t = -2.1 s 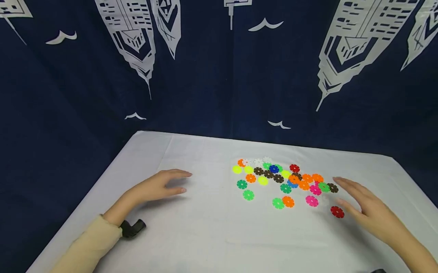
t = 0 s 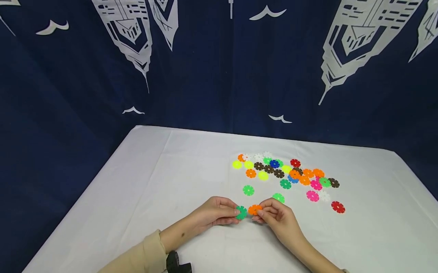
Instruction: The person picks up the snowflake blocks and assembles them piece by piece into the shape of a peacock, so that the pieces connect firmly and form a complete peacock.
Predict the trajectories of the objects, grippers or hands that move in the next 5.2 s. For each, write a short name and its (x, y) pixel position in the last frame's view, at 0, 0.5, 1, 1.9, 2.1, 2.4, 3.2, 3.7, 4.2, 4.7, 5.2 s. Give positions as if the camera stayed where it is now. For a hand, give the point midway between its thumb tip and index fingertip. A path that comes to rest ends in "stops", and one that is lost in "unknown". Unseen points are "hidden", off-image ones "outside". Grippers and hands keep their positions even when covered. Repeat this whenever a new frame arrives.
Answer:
teal green snowflake block: (241, 212) (241, 215) (241, 211) (237, 202) (238, 203) (237, 202) (243, 209) (242, 209) (232, 193) stops
orange snowflake block: (255, 210) (254, 213) (253, 210) (243, 196) (243, 195) (243, 195) (248, 199) (247, 198) (228, 183) stops
light green snowflake block: (278, 198) (278, 198) (278, 198) (278, 199) (279, 199) (269, 197) (253, 203) (251, 204) (234, 183) stops
left hand: (244, 212) (244, 214) (244, 212) (242, 207) (242, 207) (241, 205) (245, 209) (244, 209) (238, 197) stops
right hand: (263, 211) (261, 215) (259, 213) (270, 198) (280, 198) (273, 199) (259, 206) (254, 208) (267, 188) (256, 189) (289, 183)

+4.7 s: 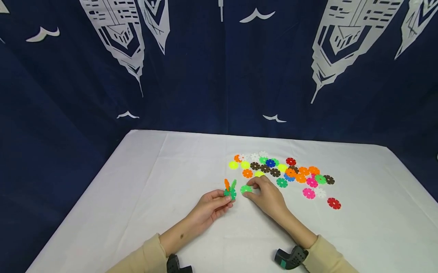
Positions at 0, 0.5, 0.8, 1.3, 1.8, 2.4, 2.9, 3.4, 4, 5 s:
light green snowflake block: (233, 185) (233, 185) (233, 185) (234, 185) (234, 187) (238, 193) (236, 192) (225, 182) (226, 182) (226, 186)
light green snowflake block: (246, 190) (245, 190) (245, 190) (245, 190) (245, 190) (245, 190) (245, 190) (248, 191) (238, 189) (235, 194)
brown snowflake block: (275, 173) (275, 173) (276, 173) (276, 177) (243, 194) (242, 198) (239, 197) (231, 185) (232, 183) (233, 187)
right hand: (252, 188) (284, 181) (278, 175) (281, 174) (253, 194) (250, 200) (248, 196) (249, 192) (248, 187) (244, 197)

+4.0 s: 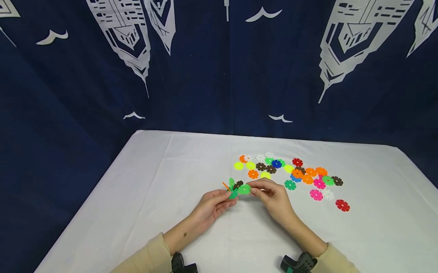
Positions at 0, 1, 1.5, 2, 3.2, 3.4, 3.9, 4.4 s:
light green snowflake block: (244, 190) (241, 195) (240, 198) (241, 189) (244, 188) stops
teal green snowflake block: (290, 184) (290, 184) (290, 184) (290, 185) (247, 194) (247, 194) (246, 199) (245, 199)
right hand: (254, 188) (250, 198) (250, 200) (289, 180) (253, 196) (252, 198) (248, 202) (249, 200)

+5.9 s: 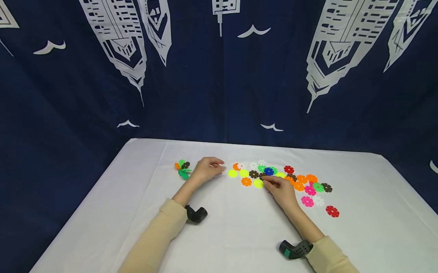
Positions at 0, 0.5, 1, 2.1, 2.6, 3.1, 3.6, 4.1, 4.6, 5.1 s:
neon yellow snowflake block: (232, 174) (232, 173) (229, 179) (228, 213) (228, 213) (229, 208) (229, 212) (228, 211) (227, 211) (220, 200)
neon yellow snowflake block: (258, 184) (258, 182) (258, 184) (240, 211) (238, 212) (237, 210) (237, 215) (236, 217) (235, 217) (229, 203)
orange snowflake block: (246, 182) (246, 182) (246, 182) (246, 182) (246, 182) (246, 181) (246, 193) (238, 208) (235, 208) (228, 195)
left hand: (225, 165) (237, 172) (234, 178) (232, 213) (233, 212) (232, 208) (233, 210) (233, 210) (230, 209) (223, 197)
right hand: (268, 180) (263, 181) (263, 185) (244, 212) (242, 213) (253, 181) (251, 191) (243, 209) (239, 212) (245, 199)

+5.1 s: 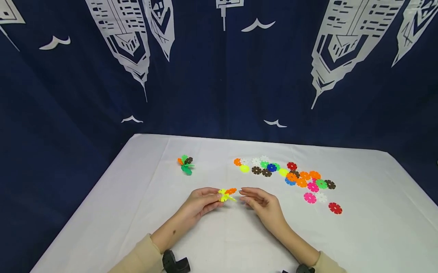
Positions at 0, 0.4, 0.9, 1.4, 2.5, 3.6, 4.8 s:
neon yellow snowflake block: (223, 196) (213, 159) (214, 158) hidden (211, 158) stops
neon yellow snowflake block: (232, 199) (220, 159) (220, 159) hidden (217, 158) stops
orange snowflake block: (231, 191) (218, 153) (219, 154) hidden (215, 152) stops
orange snowflake block: (237, 162) (237, 162) (237, 162) (237, 162) (235, 198) (239, 207) hidden
dark blue snowflake block: (271, 168) (271, 168) (271, 168) (271, 168) (264, 203) (253, 204) hidden
left hand: (226, 193) (214, 160) (214, 157) (237, 157) (243, 197) (245, 208) unknown
right hand: (248, 195) (269, 181) (277, 177) (281, 164) (261, 205) (258, 204) (251, 219)

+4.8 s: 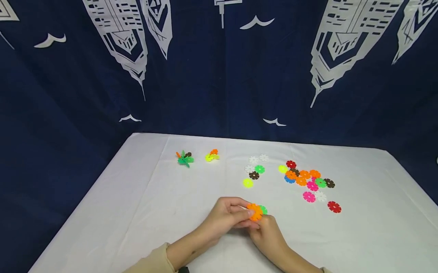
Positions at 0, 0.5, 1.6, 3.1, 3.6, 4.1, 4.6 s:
orange snowflake block: hidden (236, 206) (229, 200) (236, 209) (236, 209) (230, 200) (236, 210)
dark blue snowflake block: hidden (247, 208) (238, 203) (243, 216) (243, 217) (235, 209) (236, 220)
light green snowflake block: (263, 210) hidden (261, 210) (247, 207) (246, 208) (240, 202) (245, 218)
brown snowflake block: (254, 219) (254, 219) (254, 219) (254, 219) (254, 219) (256, 215) (248, 206)
right hand: (250, 219) (250, 212) (263, 213) (251, 212) (251, 212) (257, 215) (255, 208)

